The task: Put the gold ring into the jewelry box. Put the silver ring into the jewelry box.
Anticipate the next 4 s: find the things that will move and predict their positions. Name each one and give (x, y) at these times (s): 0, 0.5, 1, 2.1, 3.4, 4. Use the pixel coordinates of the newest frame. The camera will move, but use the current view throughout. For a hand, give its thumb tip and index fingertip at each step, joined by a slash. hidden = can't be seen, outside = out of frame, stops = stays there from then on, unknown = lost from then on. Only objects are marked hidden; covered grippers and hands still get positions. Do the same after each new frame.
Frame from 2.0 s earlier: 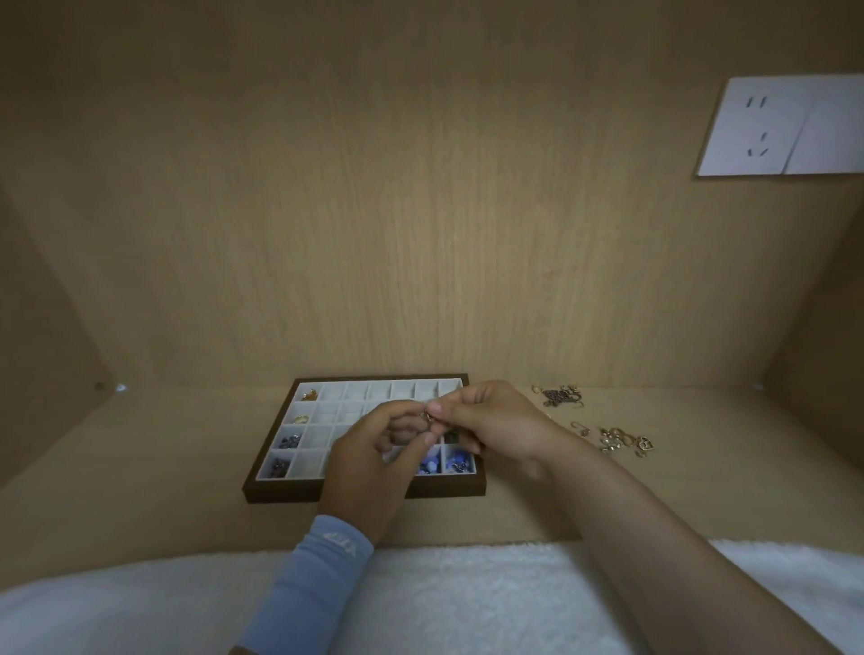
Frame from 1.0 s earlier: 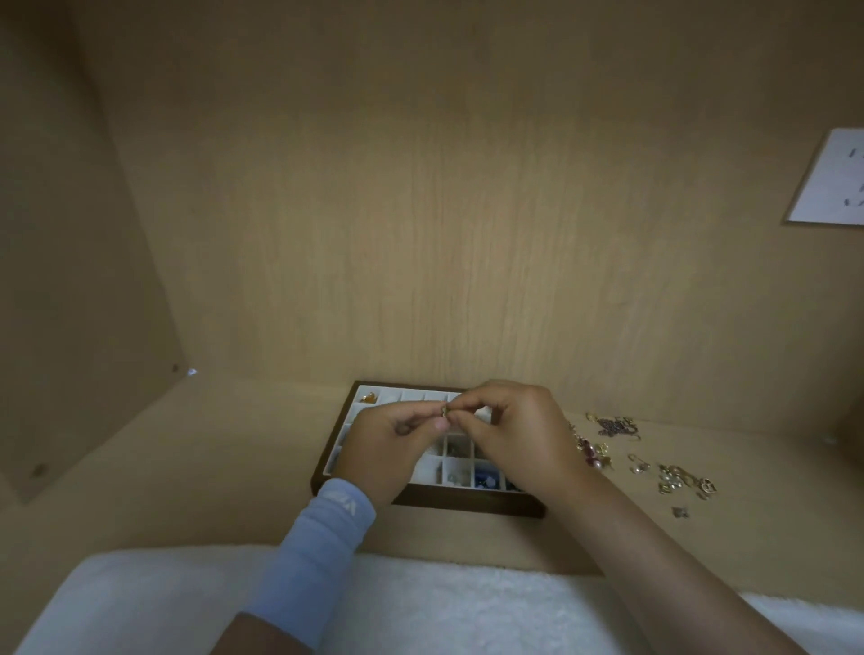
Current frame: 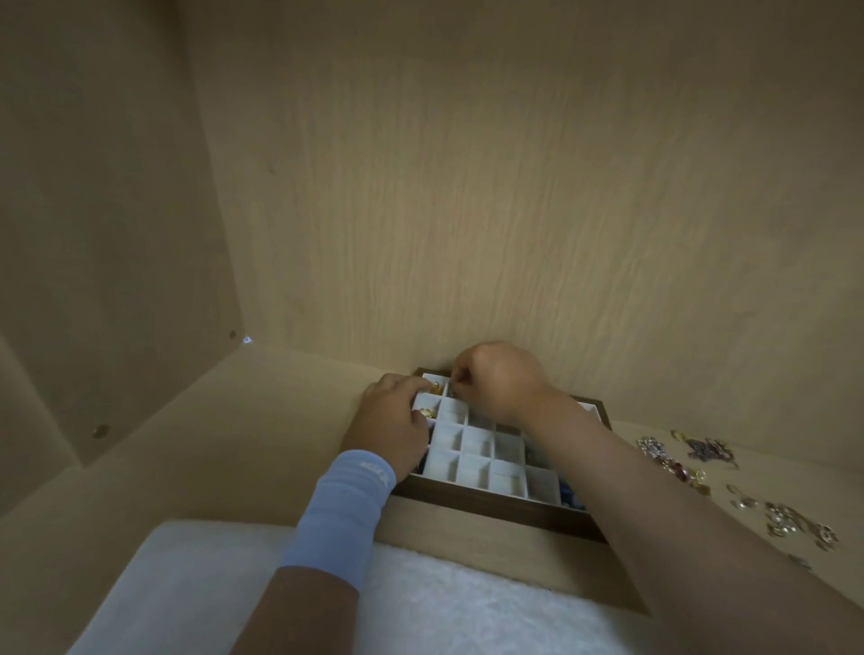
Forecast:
gold ring: (478, 399) (457, 393) stops
left hand: (411, 406)/(430, 380) (413, 398)/(426, 377) (599, 438)/(607, 419) (675, 445)/(683, 434) (538, 439)/(546, 431) (475, 439)/(481, 413)
right hand: (459, 379)/(457, 387) (472, 373)/(462, 372) (640, 449)/(622, 449) (686, 454)/(677, 447) (555, 423)/(549, 430) (504, 437)/(502, 452)

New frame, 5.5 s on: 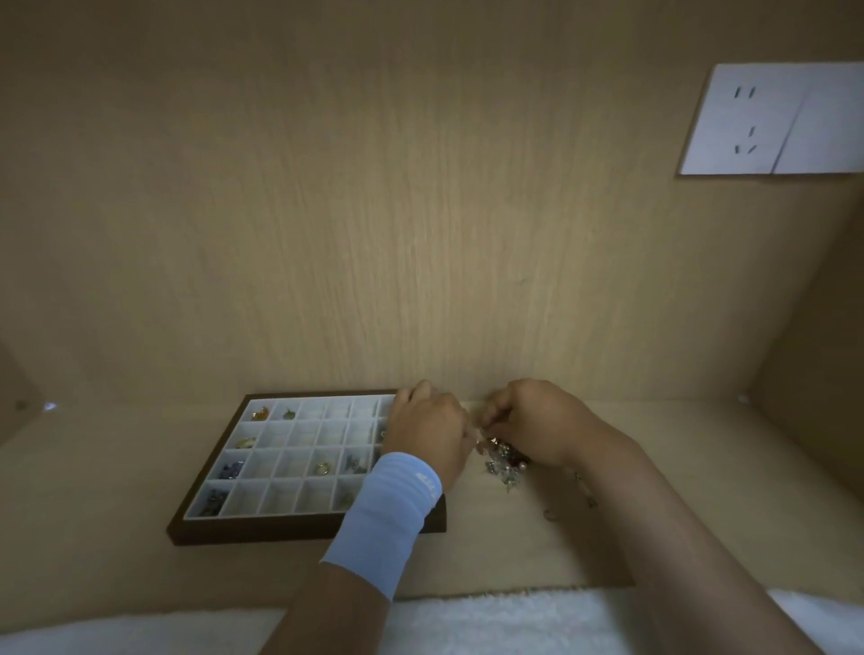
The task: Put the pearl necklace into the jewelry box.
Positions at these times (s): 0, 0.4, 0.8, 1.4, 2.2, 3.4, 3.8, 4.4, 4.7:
pearl necklace: (486, 436) (481, 420) (478, 396) (453, 387) (439, 421) (459, 371) (445, 382) (348, 368) (271, 390)
left hand: (468, 421)/(465, 440) (454, 378)/(462, 390) (412, 336)/(431, 347) (412, 335)/(420, 350) (448, 418)/(448, 391) (452, 389)/(454, 352) (441, 389)/(440, 393) (317, 345)/(330, 352) (260, 347)/(270, 351)
right hand: (492, 430)/(480, 435) (474, 401)/(467, 405) (477, 391)/(472, 403) (495, 343)/(488, 350) (462, 392)/(457, 397) (466, 350)/(463, 373) (460, 378)/(461, 403) (345, 376)/(343, 389) (272, 376)/(281, 391)

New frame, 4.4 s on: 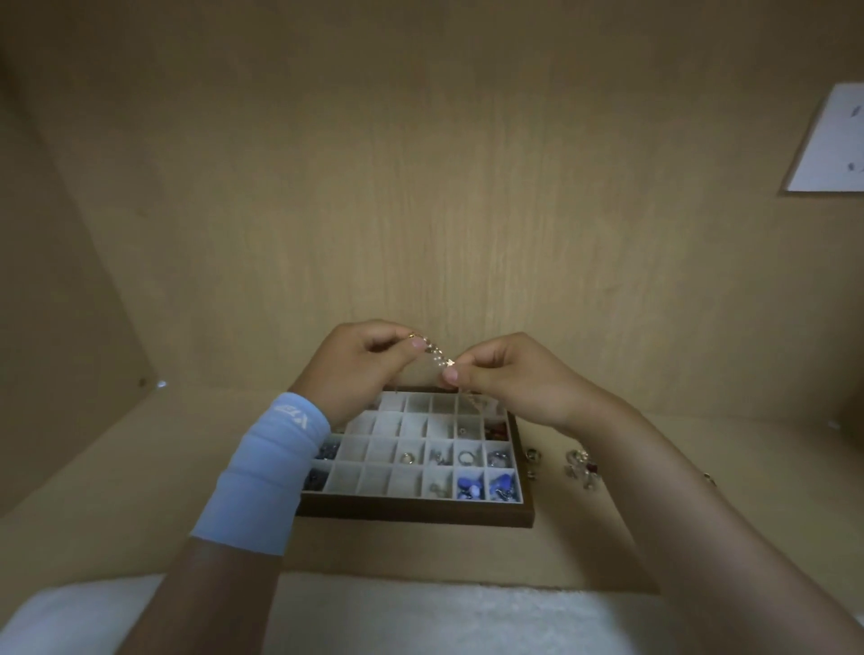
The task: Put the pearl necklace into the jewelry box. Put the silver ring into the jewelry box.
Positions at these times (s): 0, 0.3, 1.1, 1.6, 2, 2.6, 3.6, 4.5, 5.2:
pearl necklace: (444, 363) (372, 380) (349, 413) (353, 437) (353, 451) stops
silver ring: (532, 455) hidden hidden hidden hidden hidden (530, 453) (436, 400) hidden
left hand: (420, 341)/(431, 348) (367, 340)/(374, 344) (345, 372)/(344, 368) (347, 420)/(348, 416) (344, 433)/(352, 421) (352, 465)/(355, 442) (512, 434)/(517, 416) (428, 402)/(430, 399) (322, 458)/(338, 451)
right hand: (443, 371)/(439, 383) (375, 367)/(382, 382) (336, 394)/(352, 411) (356, 445)/(347, 439) (366, 442)/(355, 442) (366, 428)/(356, 440) (525, 449)/(522, 440) (436, 403)/(438, 400) (338, 458)/(346, 464)

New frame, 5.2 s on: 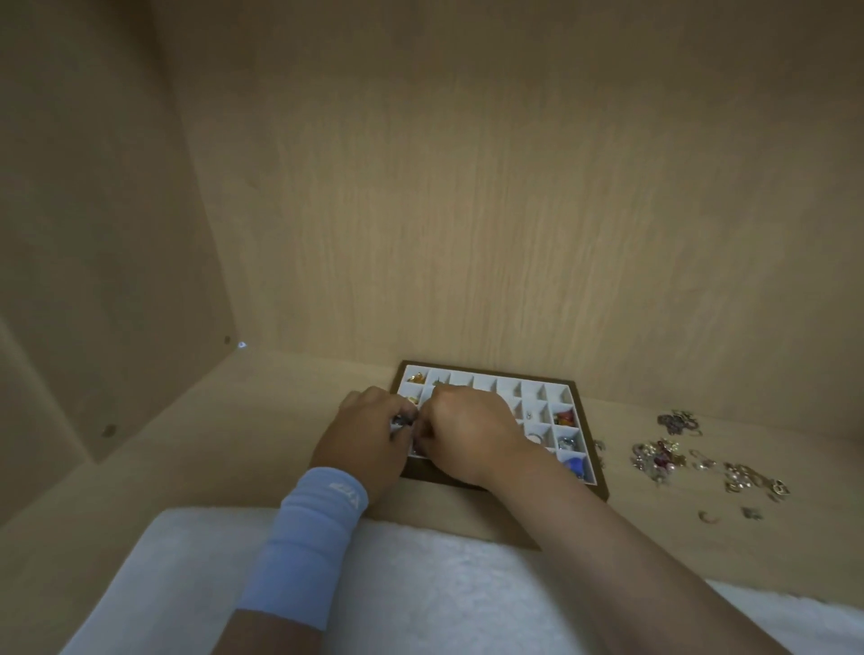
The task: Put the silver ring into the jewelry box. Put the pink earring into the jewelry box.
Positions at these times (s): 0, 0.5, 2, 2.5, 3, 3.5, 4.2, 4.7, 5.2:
pink earring: hidden hidden (577, 401) (486, 449) (478, 456) stops
pink earring: (599, 446) (599, 446) (599, 446) (600, 451) (601, 457) (601, 463) (586, 417) (552, 386) (490, 395)
left hand: (405, 424)/(420, 419) (484, 433)/(495, 427) (575, 408)/(577, 398) (458, 432)/(469, 418) (456, 426)/(472, 417) (583, 439)/(584, 417) (584, 426)/(585, 415) (552, 393)/(548, 381) (487, 401)/(493, 385)
right hand: (420, 425)/(424, 433) (540, 396)/(533, 401) (582, 395)/(575, 408) (484, 443)/(487, 448) (511, 422)/(511, 425) (602, 465)/(595, 458) (590, 418)/(583, 418) (548, 387)/(547, 390) (492, 392)/(485, 401)

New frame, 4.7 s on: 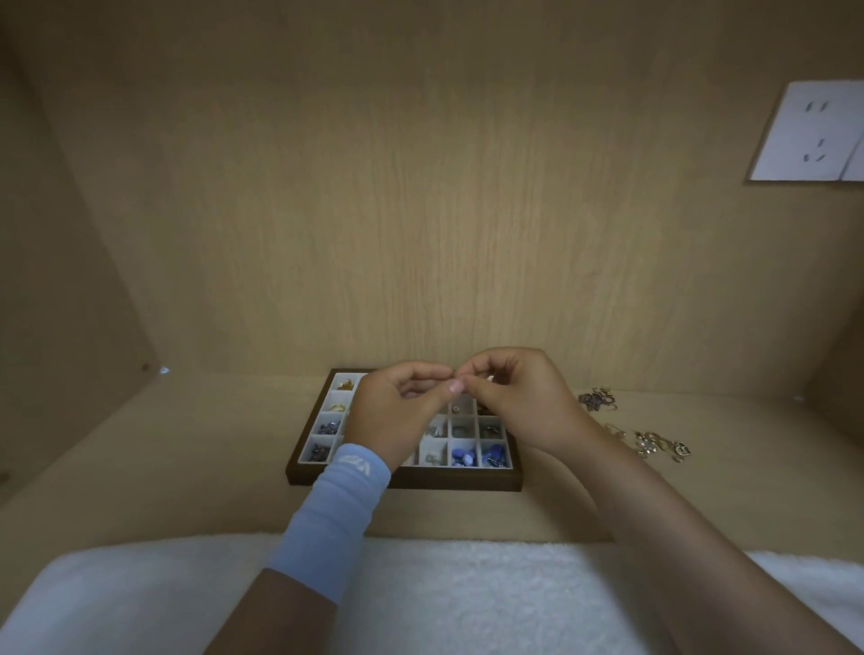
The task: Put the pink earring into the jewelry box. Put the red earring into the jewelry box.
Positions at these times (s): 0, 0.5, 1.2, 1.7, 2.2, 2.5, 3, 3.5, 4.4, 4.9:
pink earring: (455, 378) (399, 394) (395, 452) stops
red earring: (578, 428) (578, 428) (578, 428) (578, 428) (578, 428) (576, 430) (555, 398) (538, 397) (437, 347) (454, 381)
left hand: (458, 385)/(453, 373) (400, 400)/(403, 383) (394, 456)/(397, 430) (450, 419)/(463, 407) (568, 431)/(572, 423) (562, 429)/(560, 425) (553, 401)/(562, 390) (530, 396)/(534, 393) (431, 352)/(436, 340) (444, 388)/(448, 367)
right hand: (456, 380)/(454, 382) (405, 390)/(397, 400) (401, 447)/(405, 455) (506, 406)/(492, 408) (593, 433)/(566, 431) (580, 432)/(570, 429) (558, 397)/(553, 400) (555, 418)/(540, 406) (441, 352)/(441, 344) (457, 378)/(455, 383)

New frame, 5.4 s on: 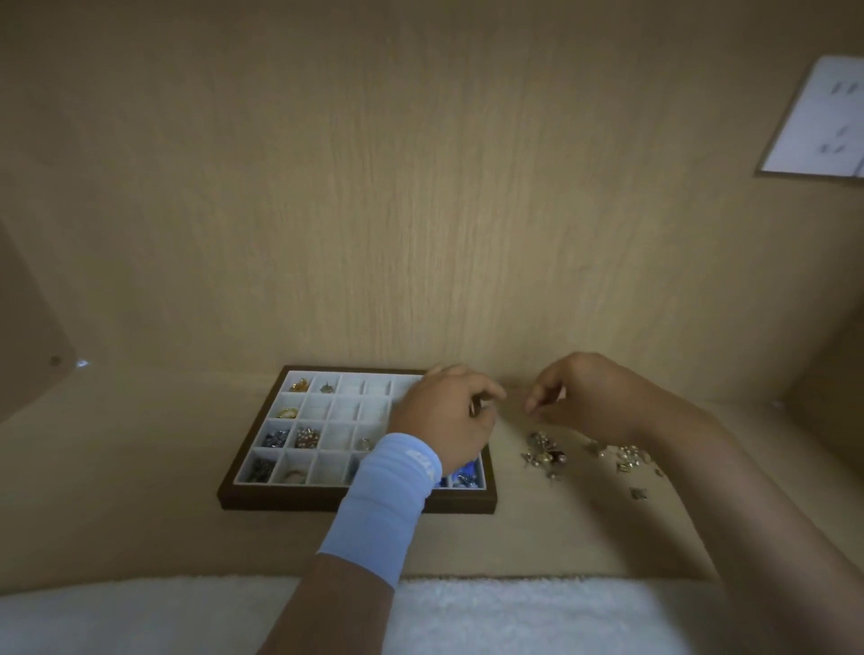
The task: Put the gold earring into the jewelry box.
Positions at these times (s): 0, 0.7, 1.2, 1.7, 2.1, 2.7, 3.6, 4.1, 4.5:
gold earring: hidden (546, 414) (517, 391) (446, 367) (424, 378) (420, 349) (415, 376) (413, 391) (413, 391)
left hand: (491, 402)/(507, 395) (539, 433)/(545, 404) (515, 398)/(516, 383) (415, 372)/(423, 354) (419, 379)/(427, 365) (415, 347)/(415, 336) (406, 374)/(415, 360) (544, 435)/(549, 434) (540, 438)/(543, 436)
right hand: (534, 413)/(527, 417) (545, 417)/(547, 419) (523, 393)/(517, 388) (452, 357)/(450, 368) (431, 366)/(430, 379) (422, 339)/(420, 344) (445, 366)/(437, 366) (574, 429)/(564, 429) (547, 433)/(541, 435)

